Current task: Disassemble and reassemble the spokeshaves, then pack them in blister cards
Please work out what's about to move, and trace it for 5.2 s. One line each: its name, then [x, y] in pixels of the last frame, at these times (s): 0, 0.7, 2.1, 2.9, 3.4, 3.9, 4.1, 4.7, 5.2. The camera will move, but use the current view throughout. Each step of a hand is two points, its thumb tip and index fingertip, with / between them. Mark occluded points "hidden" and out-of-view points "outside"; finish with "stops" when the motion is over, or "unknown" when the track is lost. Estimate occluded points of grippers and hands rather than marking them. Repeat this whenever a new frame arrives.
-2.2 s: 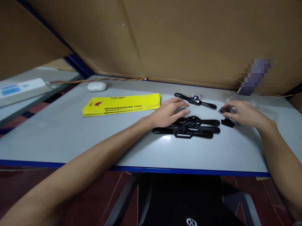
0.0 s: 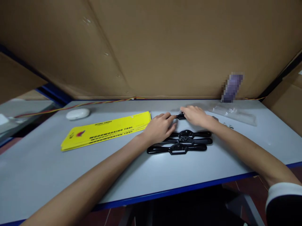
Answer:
black spokeshave: [184, 116] [186, 126] stops
left hand: [175, 123]/[176, 119] [177, 126]/[177, 127] stops
right hand: [187, 114]/[183, 114] [191, 124]/[189, 125] [193, 128]/[187, 129] [192, 128]/[181, 125] [192, 127]/[187, 127] [191, 130]/[184, 130] [191, 128]/[187, 130] [191, 127]/[186, 126] [190, 129]/[180, 123]

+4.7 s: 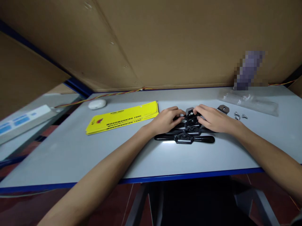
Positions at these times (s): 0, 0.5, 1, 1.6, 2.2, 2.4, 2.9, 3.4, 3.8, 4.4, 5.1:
black blade cap: [191, 116] [191, 116] [191, 118] [190, 116] [189, 116] [190, 114] [192, 114] [194, 113] [192, 112] [198, 109] [227, 102]
steel spokeshave blade: [190, 110] [190, 110] [190, 110] [190, 111] [189, 111] [189, 110] [190, 110] [191, 110] [191, 111] [195, 109] [224, 107]
silver thumb screw: [192, 113] [190, 113] [191, 113] [191, 113] [190, 113] [191, 112] [189, 111] [236, 113] [236, 113] hidden hidden
left hand: [183, 117]/[185, 116] [182, 117]/[185, 116] [182, 117]/[185, 116] [182, 117]/[185, 116] [184, 117]/[186, 116] [186, 117]/[186, 116] [188, 116]/[189, 112] [188, 116]/[190, 110] [188, 116]/[190, 113] [191, 111]/[192, 111] [196, 125]/[189, 133]
right hand: [198, 117]/[193, 116] [197, 119]/[187, 113] [197, 121]/[188, 117] [198, 118]/[194, 119] [192, 115]/[192, 113] [191, 114]/[192, 113] [195, 110]/[192, 114] [235, 105]/[233, 104] [230, 106]/[227, 107] [208, 116]/[205, 110] [223, 103]/[224, 103]

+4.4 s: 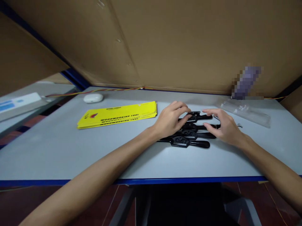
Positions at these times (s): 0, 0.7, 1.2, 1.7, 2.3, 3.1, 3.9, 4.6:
black spokeshave: [192, 118] [189, 119] [189, 119] [189, 119] [189, 118] [186, 115] stops
black spokeshave: [180, 142] [180, 142] [180, 142] [180, 143] [180, 139] [178, 132] stops
black spokeshave: [189, 134] [189, 134] [189, 134] [190, 135] [190, 134] [186, 127] stops
black spokeshave: [190, 127] [190, 127] [190, 127] [191, 127] [190, 126] [186, 120] stops
black blade cap: [196, 114] [224, 110] [225, 110] [223, 115] [222, 121] [218, 137] [221, 128] [222, 128]
steel spokeshave blade: [193, 114] [221, 114] [220, 114] [219, 115] stops
left hand: [190, 115]/[190, 115] [193, 129]/[185, 137] [194, 136]/[187, 140] [196, 145]/[201, 129] [196, 141]/[199, 127] [192, 132]/[195, 120] stops
right hand: [206, 122]/[203, 116] [221, 111]/[221, 110] [221, 111]/[221, 109] [223, 111]/[222, 113] [219, 115]/[222, 122] [217, 137]/[220, 127] [222, 132]/[222, 127] [224, 132]/[221, 127]

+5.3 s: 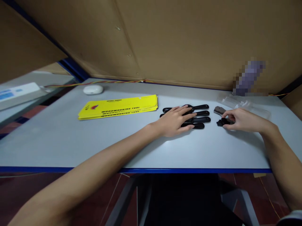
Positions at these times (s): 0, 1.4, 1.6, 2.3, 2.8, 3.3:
right hand: [223, 126]/[223, 122] [224, 126]/[220, 121] [224, 126]/[218, 121] [222, 130]/[218, 123] [222, 130]/[218, 126] [221, 117]/[216, 112]

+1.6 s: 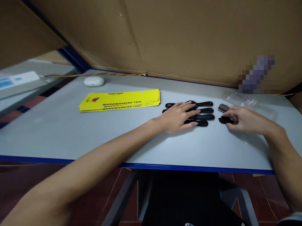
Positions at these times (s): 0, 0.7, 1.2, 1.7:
right hand: [228, 125]/[222, 119] [226, 129]/[222, 121] [226, 129]/[222, 124] [226, 115]/[221, 111]

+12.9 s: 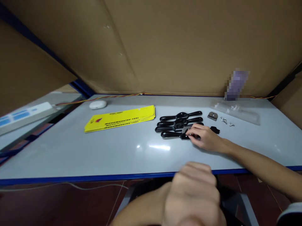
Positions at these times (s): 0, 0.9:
right hand: [191, 135]/[186, 137] [196, 136]/[195, 139]

